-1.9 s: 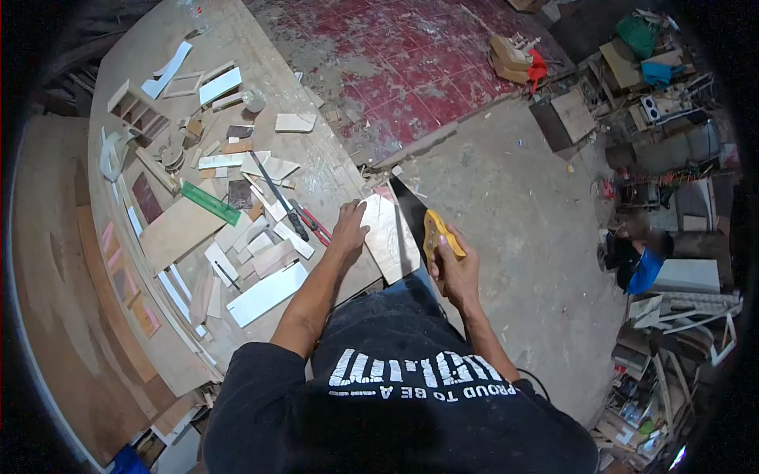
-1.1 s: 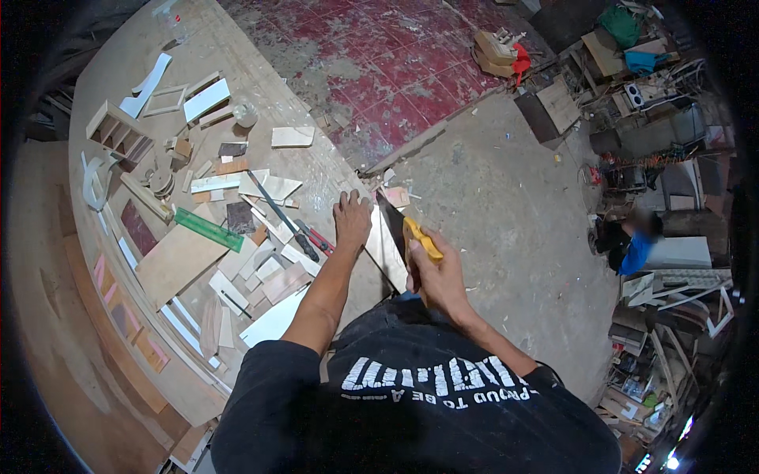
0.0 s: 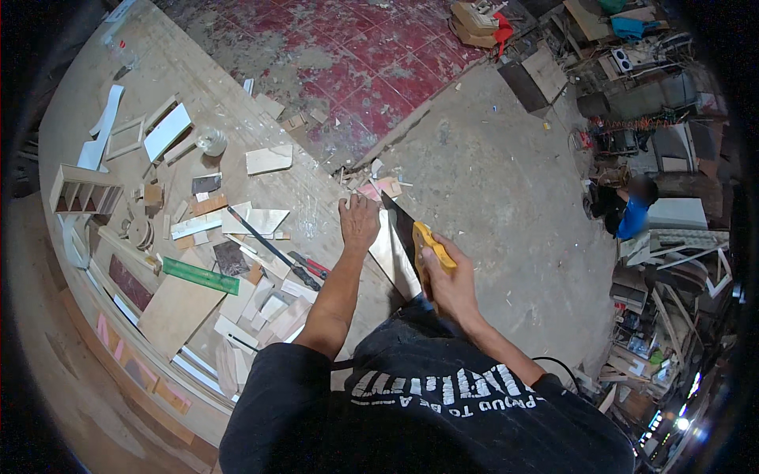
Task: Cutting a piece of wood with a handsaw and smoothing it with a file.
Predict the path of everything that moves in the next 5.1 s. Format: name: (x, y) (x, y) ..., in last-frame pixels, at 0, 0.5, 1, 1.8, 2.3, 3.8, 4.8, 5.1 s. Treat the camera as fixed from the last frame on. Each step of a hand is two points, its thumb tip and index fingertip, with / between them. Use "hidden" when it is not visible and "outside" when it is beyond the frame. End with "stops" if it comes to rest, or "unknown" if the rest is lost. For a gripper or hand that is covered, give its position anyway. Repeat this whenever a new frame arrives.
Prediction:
handsaw with yellow handle: (408, 232) (398, 211) (396, 222) (404, 222) (396, 229) (306, 252) (316, 202) (316, 202)
plywood piece with cut corners: (393, 251) (401, 253) (394, 252) (397, 257) (407, 242) (321, 288) (362, 378) (343, 376)
left hand: (377, 206)/(370, 207) (377, 212)/(372, 205) (378, 210)/(373, 208) (378, 210)/(373, 205) (371, 208)/(366, 195) (291, 317)/(297, 310) (374, 414)/(370, 402) (355, 413)/(350, 398)
right hand: (425, 247)/(428, 235) (404, 199)/(402, 210) (406, 249)/(409, 234) (414, 244)/(414, 235) (409, 288)/(409, 271) (413, 280)/(395, 259) (310, 265)/(299, 255) (224, 289)/(195, 284)

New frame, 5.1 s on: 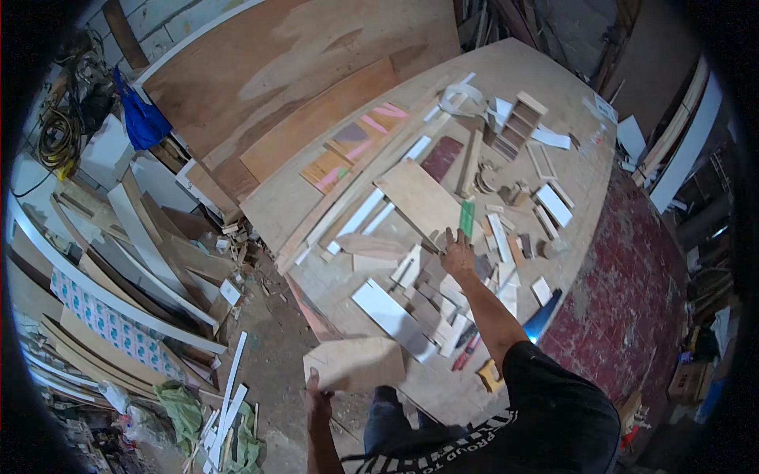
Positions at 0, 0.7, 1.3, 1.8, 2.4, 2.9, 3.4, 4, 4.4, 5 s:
handsaw with yellow handle: (531, 329) (531, 329) (531, 329) (531, 329) (531, 329) (531, 329) (531, 329) (517, 339) (526, 351) (520, 314)
plywood piece with cut corners: (355, 364) (341, 347) (329, 356) (343, 350) (382, 393) (405, 398) (426, 382) (355, 374) (363, 374) (439, 395)
long metal file with dark handle: (470, 331) (470, 331) (470, 331) (470, 331) (493, 311) (504, 306) (547, 375) (513, 375) (518, 395) (532, 351)
rectangular plywood board with one white face: (420, 199) (430, 173) (387, 188) (396, 190) stops
left hand: (311, 372)/(321, 367) (302, 360)/(304, 361) (290, 367)/(298, 369) (302, 357)/(299, 348) (336, 410)/(335, 399) (363, 403)/(363, 392) (411, 349)/(411, 346) (318, 349)/(330, 343) (324, 350)/(338, 345) (441, 361)/(440, 362)
right hand: (441, 255)/(448, 229) (452, 182)/(456, 184) (406, 211)/(404, 197) (493, 341)/(499, 331) (471, 312)/(474, 308) (479, 311)/(488, 301) (522, 373)/(533, 372) (494, 371)/(496, 377) (503, 387)/(507, 390) (513, 353)/(518, 355)

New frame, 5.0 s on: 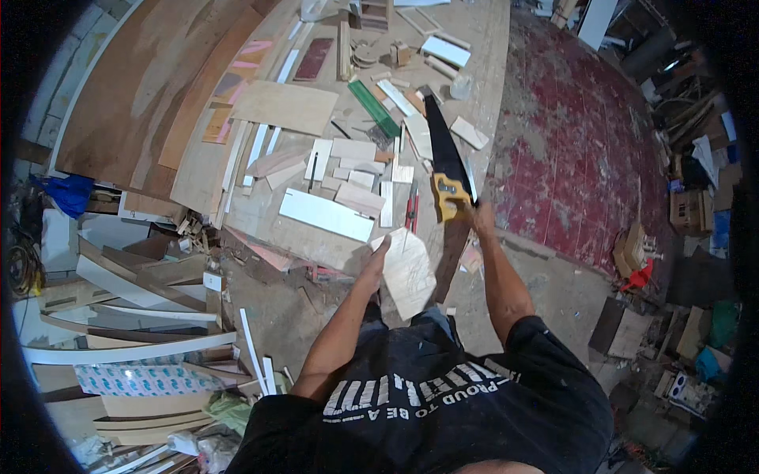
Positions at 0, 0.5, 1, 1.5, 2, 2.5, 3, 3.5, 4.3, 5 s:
plywood piece with cut corners: (407, 271) (434, 281) (450, 276) (445, 273) (443, 273) stops
long metal file with dark handle: (472, 190) (498, 293) (491, 288) (475, 285) (475, 280) (473, 260) (469, 251) (472, 241) (477, 252) (472, 238)
left hand: (388, 236)/(394, 239) (443, 246)/(434, 241) (444, 248)/(446, 230) (442, 258)/(450, 232) (420, 280)/(451, 251) (427, 277)/(453, 244) (423, 274)/(455, 238) (428, 269)/(455, 237) stops
right hand: (463, 202)/(471, 204) (485, 309)/(490, 300) (463, 307)/(474, 297) (454, 289)/(458, 293) (461, 300)/(461, 294) (453, 289)/(464, 278) (451, 282)/(460, 273) (447, 272)/(454, 264) (461, 272)/(467, 273) (454, 268)/(460, 257)

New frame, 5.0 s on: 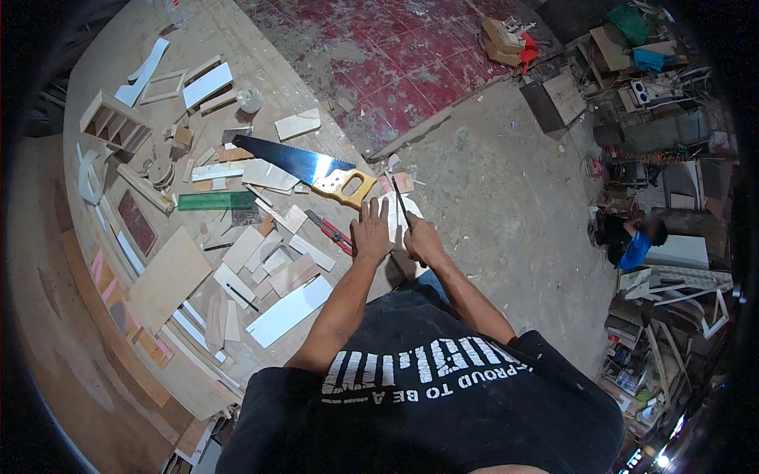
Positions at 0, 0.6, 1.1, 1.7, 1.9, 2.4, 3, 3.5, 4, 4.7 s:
plywood piece with cut corners: (401, 235) (404, 236) (405, 232) (409, 228) (405, 232) (414, 226) (415, 228) (402, 231) (424, 233) (411, 239)
long metal file with dark handle: (402, 206) (404, 208) (407, 211) (404, 223) (410, 216) (400, 194) (401, 198) (402, 216) (412, 197) (398, 209)
left hand: (391, 242)/(383, 198) (390, 241)/(387, 199) (398, 238)/(390, 195) (396, 235)/(392, 196) (394, 237)/(391, 195) (398, 238)/(394, 200) (396, 227)/(396, 194) (388, 228)/(385, 195) (414, 229)/(408, 192) (394, 223)/(388, 195)
right hand: (411, 230)/(405, 214) (407, 218)/(403, 213) (409, 223)/(414, 224) (403, 239)/(410, 227) (418, 237)/(413, 226) (399, 225)/(406, 207) (400, 226)/(406, 220) (406, 236)/(410, 228) (413, 211)/(419, 211) (409, 224)/(406, 217)

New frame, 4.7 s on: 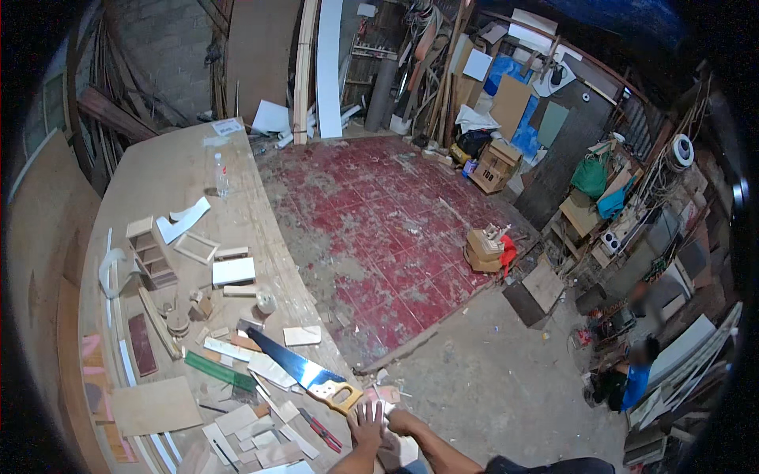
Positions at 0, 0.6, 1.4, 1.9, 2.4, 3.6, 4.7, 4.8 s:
left hand: (382, 427)/(378, 403) (388, 443)/(381, 403) (382, 422)/(382, 398) (367, 421)/(372, 394) (388, 434)/(386, 397) (384, 443)/(372, 403) (387, 432)/(386, 398) (385, 432)/(382, 398)

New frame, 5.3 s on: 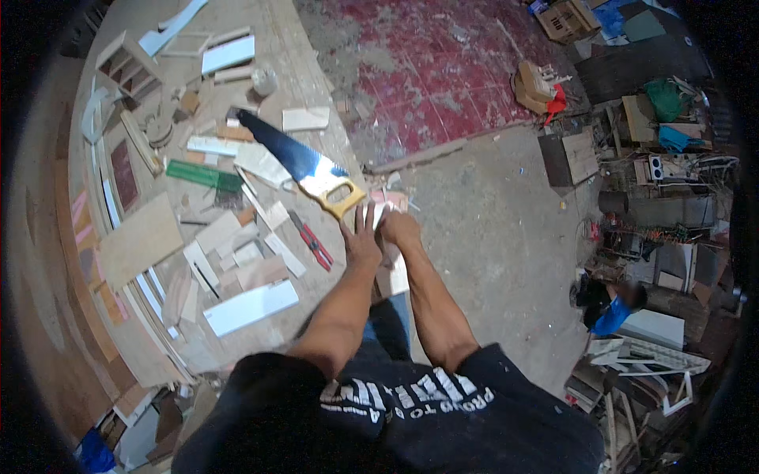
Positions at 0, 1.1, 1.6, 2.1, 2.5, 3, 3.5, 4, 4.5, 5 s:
plywood piece with cut corners: (387, 254) (388, 255) (387, 260) (378, 255) (391, 257) (389, 254) (396, 256) (386, 254) (404, 253) (393, 249)
long metal file with dark handle: hidden (390, 231) (386, 232) (379, 238) (392, 227) (391, 234) (387, 232) (384, 231) (404, 226) (406, 249)
left hand: (381, 249)/(384, 206) (384, 268)/(383, 211) (377, 254)/(382, 209) (366, 255)/(367, 211) (386, 267)/(390, 211) (382, 265)/(384, 208) (389, 268)/(389, 211) (387, 250)/(384, 200) (390, 258)/(392, 210) (389, 264)/(388, 204)
right hand: (390, 229)/(391, 225) (391, 236)/(392, 235) (389, 243)/(392, 241) (389, 251)/(386, 246) (389, 234)/(393, 233) (403, 248)/(401, 243) (398, 235)/(399, 232) (396, 237)/(397, 235) (402, 238)/(399, 235) (432, 272)/(428, 262)

